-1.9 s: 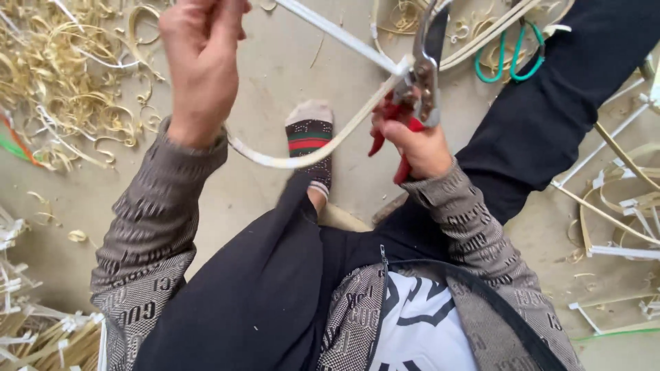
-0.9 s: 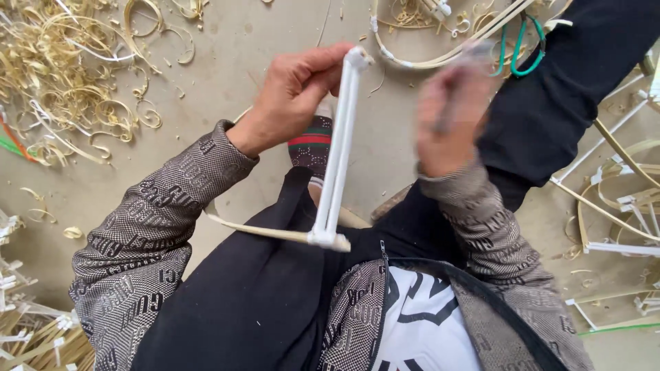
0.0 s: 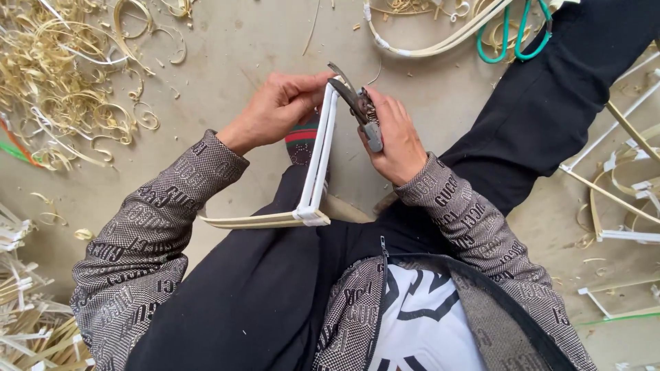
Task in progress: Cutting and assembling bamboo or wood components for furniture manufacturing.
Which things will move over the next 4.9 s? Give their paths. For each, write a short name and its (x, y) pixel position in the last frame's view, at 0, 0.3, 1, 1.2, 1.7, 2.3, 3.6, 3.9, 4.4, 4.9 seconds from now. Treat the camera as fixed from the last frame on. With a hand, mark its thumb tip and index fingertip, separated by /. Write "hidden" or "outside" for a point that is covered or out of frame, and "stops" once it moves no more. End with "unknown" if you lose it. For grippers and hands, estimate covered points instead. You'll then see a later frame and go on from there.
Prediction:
red-handled pruning shears: (366, 118) (360, 111) (388, 95) stops
U-shaped bamboo frame with white crossbars: (294, 170) (290, 165) (336, 87) (353, 60) (457, 35) outside (479, 71) (442, 84) (344, 57) (369, 42)
right hand: (363, 131)/(368, 86) (352, 117)/(359, 86) (360, 151)/(359, 113) (377, 153)/(373, 129) outside outside (572, 38)/(530, 23) (530, 66)/(510, 49) (461, 274)/(477, 270) (403, 284)/(415, 276)

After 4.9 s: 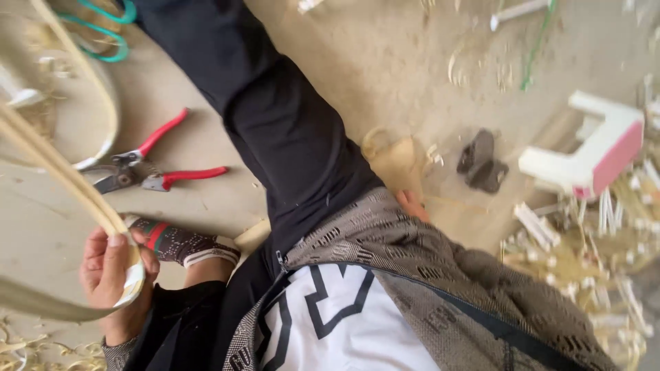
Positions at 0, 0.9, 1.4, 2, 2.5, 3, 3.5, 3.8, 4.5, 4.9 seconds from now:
U-shaped bamboo frame with white crossbars: (57, 211) (108, 206) (139, 206) (155, 191) (149, 208) (143, 198) (136, 199) (131, 205) (46, 268) (54, 270)
dark gray and green sanding cloth: hidden (165, 205) (127, 168) (152, 242) (143, 212) (133, 178) (102, 184) (110, 164) (166, 153) hidden
left hand: (112, 236)/(119, 227) (130, 253)/(136, 231) (148, 254)/(158, 236) (151, 244)/(165, 226) (146, 246)/(164, 228) (149, 249)/(162, 230) (147, 251)/(159, 230) (143, 251)/(156, 230) (93, 298)/(49, 296) (109, 301)/(67, 298)
right hand: (398, 215)/(399, 199) (146, 197)/(124, 177) (106, 172)/(96, 164) (162, 239)/(147, 237) (147, 217)/(140, 210) (132, 193)/(112, 182) (115, 191)/(111, 179) (119, 171)/(111, 162) (155, 160)/(146, 133) unknown

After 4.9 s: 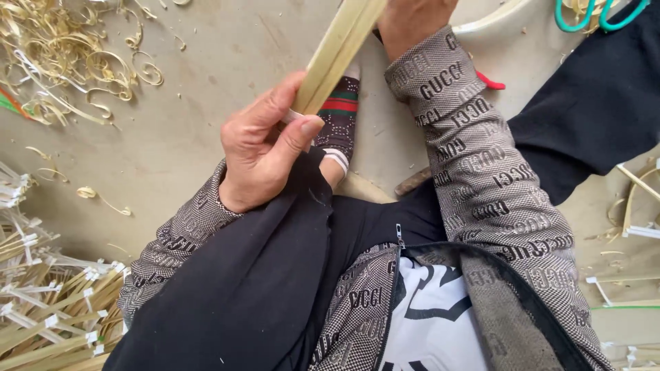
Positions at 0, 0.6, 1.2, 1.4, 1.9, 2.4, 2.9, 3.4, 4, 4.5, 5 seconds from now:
U-shaped bamboo frame with white crossbars: (338, 52) (343, 55) (293, 43) (342, 52) (314, 65) (374, 89) outside (399, 68) outside outside outside
U-shaped bamboo frame with white crossbars: (490, 19) (490, 19) (490, 19) (490, 19) (490, 19) (490, 19) (490, 19) (490, 19) (490, 19) (490, 19) outside
dark gray and green sanding cloth: hidden hidden (374, 81) (347, 94) (388, 45) (353, 57) (502, 98) (502, 163) outside hidden hidden
left hand: (318, 124)/(309, 80) (318, 118)/(312, 78) (244, 111)/(262, 85) (259, 133)/(286, 126) (276, 151)/(305, 137) (303, 167)/(319, 165) (238, 120)/(283, 122) (349, 87)/(407, 78) outside outside outside

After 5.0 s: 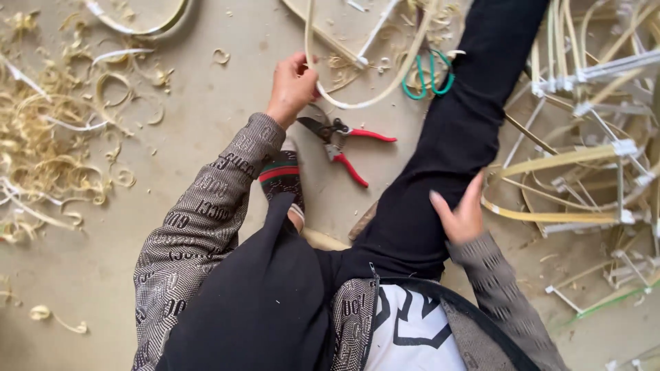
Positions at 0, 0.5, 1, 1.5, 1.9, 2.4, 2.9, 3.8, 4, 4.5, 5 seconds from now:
red-handled pruning shears: (338, 138) (338, 138) (338, 138) (338, 138) (338, 138) (338, 138) (341, 139) (328, 140) (345, 139) (332, 153) (350, 123)
U-shaped bamboo frame with white crossbars: (366, 46) (322, 85) (333, 114) (271, 111) (279, 89) (339, 118) (236, 163) (234, 170) (240, 164) (261, 160) (279, 83)
left hand: (313, 71)/(320, 60) (319, 138)/(344, 119) (308, 173)/(324, 153) (278, 133)/(249, 91) (225, 114)/(211, 90) (270, 152)/(298, 137) (300, 132)/(314, 118) (284, 135)/(298, 123) (288, 136)/(302, 125) (296, 149)/(310, 137) (196, 69)/(199, 55)
right hand: (441, 197)/(488, 171) (512, 124)/(507, 108) (350, 97)/(343, 91) (355, 98)/(353, 92) (351, 115)/(355, 102) (352, 110)/(354, 101) (316, 175)/(320, 139) (345, 150)/(335, 110) (344, 152)/(341, 112) (328, 159)/(325, 132) (335, 142)/(330, 128)

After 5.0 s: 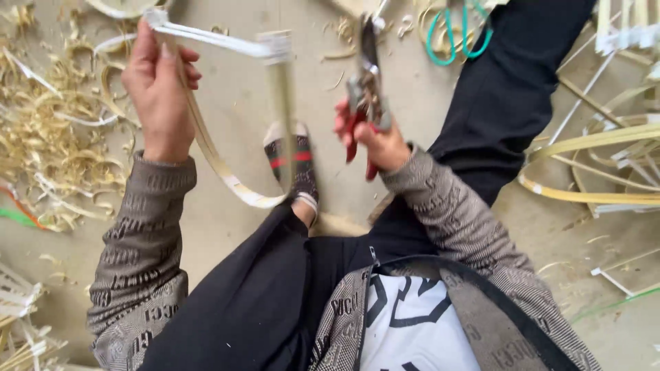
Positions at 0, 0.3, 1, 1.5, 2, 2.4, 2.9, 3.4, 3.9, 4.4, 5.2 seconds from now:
red-handled pruning shears: (366, 98) (455, 100) (465, 97) (439, 67) (401, 57) (528, 42) (369, 97) (371, 103) (347, 126) (385, 79) (378, 82)
U-shaped bamboo frame with white crossbars: (232, 108) (398, 62) hidden hidden hidden hidden hidden hidden hidden hidden hidden
U-shaped bamboo frame with white crossbars: (361, 8) (361, 8) outside (348, 100) (287, 110) (259, 204) (259, 203) (269, 192) (268, 194) (275, 92) (312, 101)
left hand: (186, 44)/(187, 26) (259, 8)/outside (343, 51)/(354, 30) (297, 112)/(346, 110) outside (294, 92)/(313, 85) (300, 95)/(314, 92) (297, 101)/(312, 85) (307, 119)/(322, 107) (188, 26)/(204, 44) (280, 151)/(250, 42)
right hand: (348, 121)/(343, 104) (421, 101)/(422, 93) (441, 103)/(438, 80) (398, 84)/(401, 69) (370, 92)/(376, 62) (420, 49)/outside (376, 115)/(371, 67) (363, 120)/(366, 72) (343, 138)/(339, 100) (360, 91)/(355, 77) (342, 105)/(345, 74)

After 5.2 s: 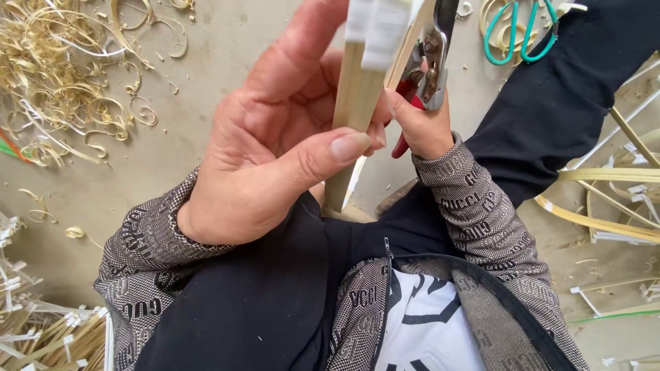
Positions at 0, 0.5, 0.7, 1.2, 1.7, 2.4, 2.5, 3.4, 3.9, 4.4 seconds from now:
red-handled pruning shears: (425, 70) (417, 82) (421, 102) stops
U-shaped bamboo frame with white crossbars: (371, 82) (358, 79) (331, 73) (326, 30) (297, 20) (348, 42) (361, 55) (354, 88) (344, 79) (362, 86)
dark gray and green sanding cloth: hidden hidden hidden hidden hidden (544, 224) (532, 202) (343, 143) (447, 131) (370, 48)
left hand: (350, 141)/outside (359, 134)/(361, 110) (350, 134)/(355, 116) (348, 122)/(354, 108) (301, 112)/(304, 97) (322, 124)/(328, 127) (323, 128)/(332, 122) (323, 146)/(331, 124) (289, 129)/(280, 83) (312, 142)/(323, 127)
right hand: (382, 89)/(390, 54) (377, 93)/(378, 86) (393, 112)/(436, 78) (480, 267)/(504, 263) (596, 245)/(641, 237) (543, 234)/(573, 196) (526, 208)/(547, 167) (344, 142)/(333, 133) (448, 124)/(448, 106) (372, 71)/(376, 44)

